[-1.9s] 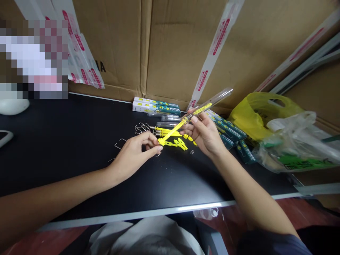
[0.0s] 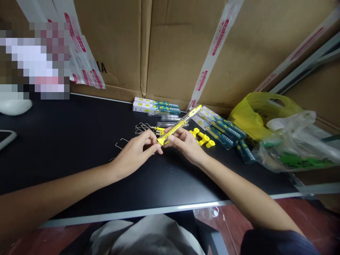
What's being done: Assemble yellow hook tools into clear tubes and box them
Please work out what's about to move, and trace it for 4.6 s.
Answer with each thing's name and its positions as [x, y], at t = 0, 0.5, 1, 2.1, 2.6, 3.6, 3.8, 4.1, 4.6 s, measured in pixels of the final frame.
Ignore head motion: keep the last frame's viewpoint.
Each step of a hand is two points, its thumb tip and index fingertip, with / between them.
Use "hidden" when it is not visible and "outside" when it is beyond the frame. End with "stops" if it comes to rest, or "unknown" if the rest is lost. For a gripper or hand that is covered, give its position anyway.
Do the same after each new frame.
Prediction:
yellow hook rod with spring: [180, 125] [176, 129] [171, 125] [158, 124] [156, 121] [158, 123] [158, 123] [158, 124] [159, 126]
clear plastic tube: [180, 125] [176, 129] [172, 124] [161, 123] [159, 121] [161, 123] [161, 123] [161, 124] [162, 126]
small clear plastic ring: hidden hidden hidden [189, 136] [188, 121] hidden hidden hidden hidden
bent metal wire hook: [120, 145] [120, 145] [110, 173] [111, 169] stops
left hand: [160, 144]/[155, 146] [161, 140]/[157, 147] [155, 129]/[152, 141] [136, 117]/[134, 126] [134, 118]/[129, 126] [136, 120]/[130, 129] [136, 120]/[130, 129] [137, 120]/[131, 130] [138, 122]/[134, 129]
right hand: [167, 138]/[164, 132] [161, 146]/[160, 139] [170, 143]/[166, 138] [188, 138]/[189, 137] [186, 125]/[188, 123] [188, 123]/[189, 123] [187, 124]/[188, 123] [185, 125]/[187, 123] [182, 127]/[184, 125]

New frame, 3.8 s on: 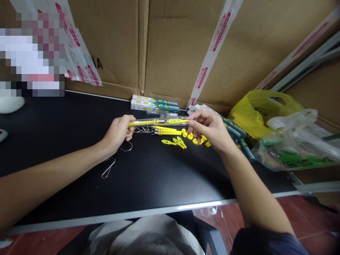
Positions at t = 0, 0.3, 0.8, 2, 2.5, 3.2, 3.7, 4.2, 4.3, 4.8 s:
yellow cylindrical plug: hidden hidden hidden [196, 129] [197, 114] [189, 120] [187, 121] [186, 125] stops
right hand: [186, 122]/[188, 121] [185, 123]/[187, 122] [182, 126]/[184, 123] [196, 131]/[192, 127] [197, 116]/[195, 111] [188, 126]/[192, 115] [187, 126]/[192, 119] [188, 119]/[194, 127] [189, 118]/[194, 129] [188, 116]/[189, 132]

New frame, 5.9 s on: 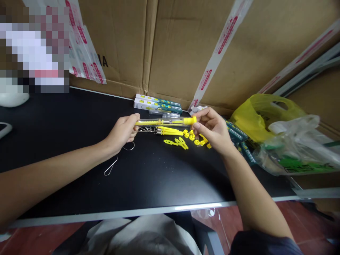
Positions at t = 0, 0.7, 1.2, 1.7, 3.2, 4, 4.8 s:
right hand: [193, 125]/[195, 120] [193, 126]/[198, 117] [193, 126]/[198, 116] [195, 123]/[199, 118] [192, 120]/[191, 117] [194, 119]/[196, 115] [195, 119]/[194, 110]

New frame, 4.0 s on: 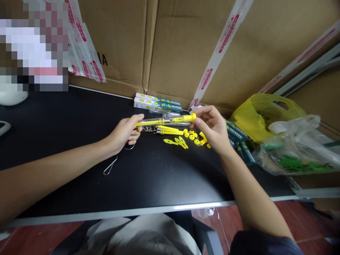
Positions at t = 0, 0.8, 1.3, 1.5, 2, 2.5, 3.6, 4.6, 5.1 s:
yellow cylindrical plug: [190, 118] [192, 115] [196, 117] [196, 120] [195, 125] [190, 120] [190, 118] stops
left hand: [144, 116]/[139, 129] [143, 112]/[138, 126] [145, 113]/[139, 127] [146, 115]/[139, 128] [147, 118]/[139, 131] [145, 115]/[139, 128] [149, 118]/[145, 133] [152, 116]/[147, 127] [146, 113]/[146, 126]
right hand: [194, 119]/[196, 115] [195, 118]/[194, 110] [201, 112]/[200, 119] [202, 111]/[199, 124] [200, 111]/[197, 134] [201, 111]/[193, 133] [195, 115]/[196, 121] [196, 114]/[197, 122] [210, 106]/[198, 117]

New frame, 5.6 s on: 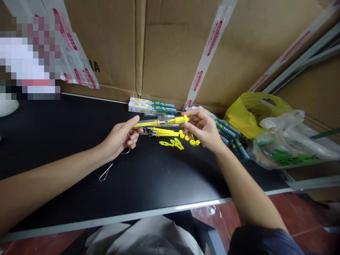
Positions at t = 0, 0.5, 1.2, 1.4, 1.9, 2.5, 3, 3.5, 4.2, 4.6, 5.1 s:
small yellow cap nut: hidden hidden hidden hidden hidden hidden [184, 135] [189, 118] [189, 120] [188, 121] [189, 123]
left hand: [141, 116]/[142, 131] [145, 121]/[143, 132] [144, 119]/[144, 132] [143, 118]/[143, 131] [144, 119]/[142, 130] [143, 117]/[140, 129] [142, 115]/[140, 127] [143, 116]/[140, 128] [143, 117]/[140, 130] stops
right hand: [184, 124]/[183, 116] [186, 121]/[184, 116] [188, 115]/[186, 120] [184, 121]/[184, 123] [183, 124]/[183, 118] [186, 123]/[184, 113] [186, 137]/[181, 135] [189, 121]/[189, 117] [187, 123]/[188, 119] [188, 122]/[188, 123] [187, 123]/[188, 124]

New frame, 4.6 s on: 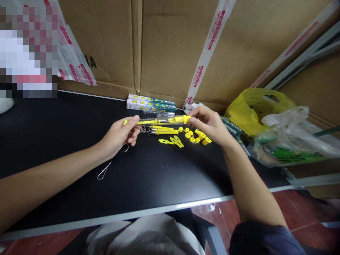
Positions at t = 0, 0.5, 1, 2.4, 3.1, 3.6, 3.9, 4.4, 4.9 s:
right hand: [188, 119]/[188, 120] [187, 120]/[189, 121] [190, 115]/[189, 121] [189, 113]/[191, 128] [188, 117]/[190, 122] [188, 118]/[191, 124] [190, 113]/[191, 126] [187, 118]/[191, 126] [185, 120]/[186, 118]

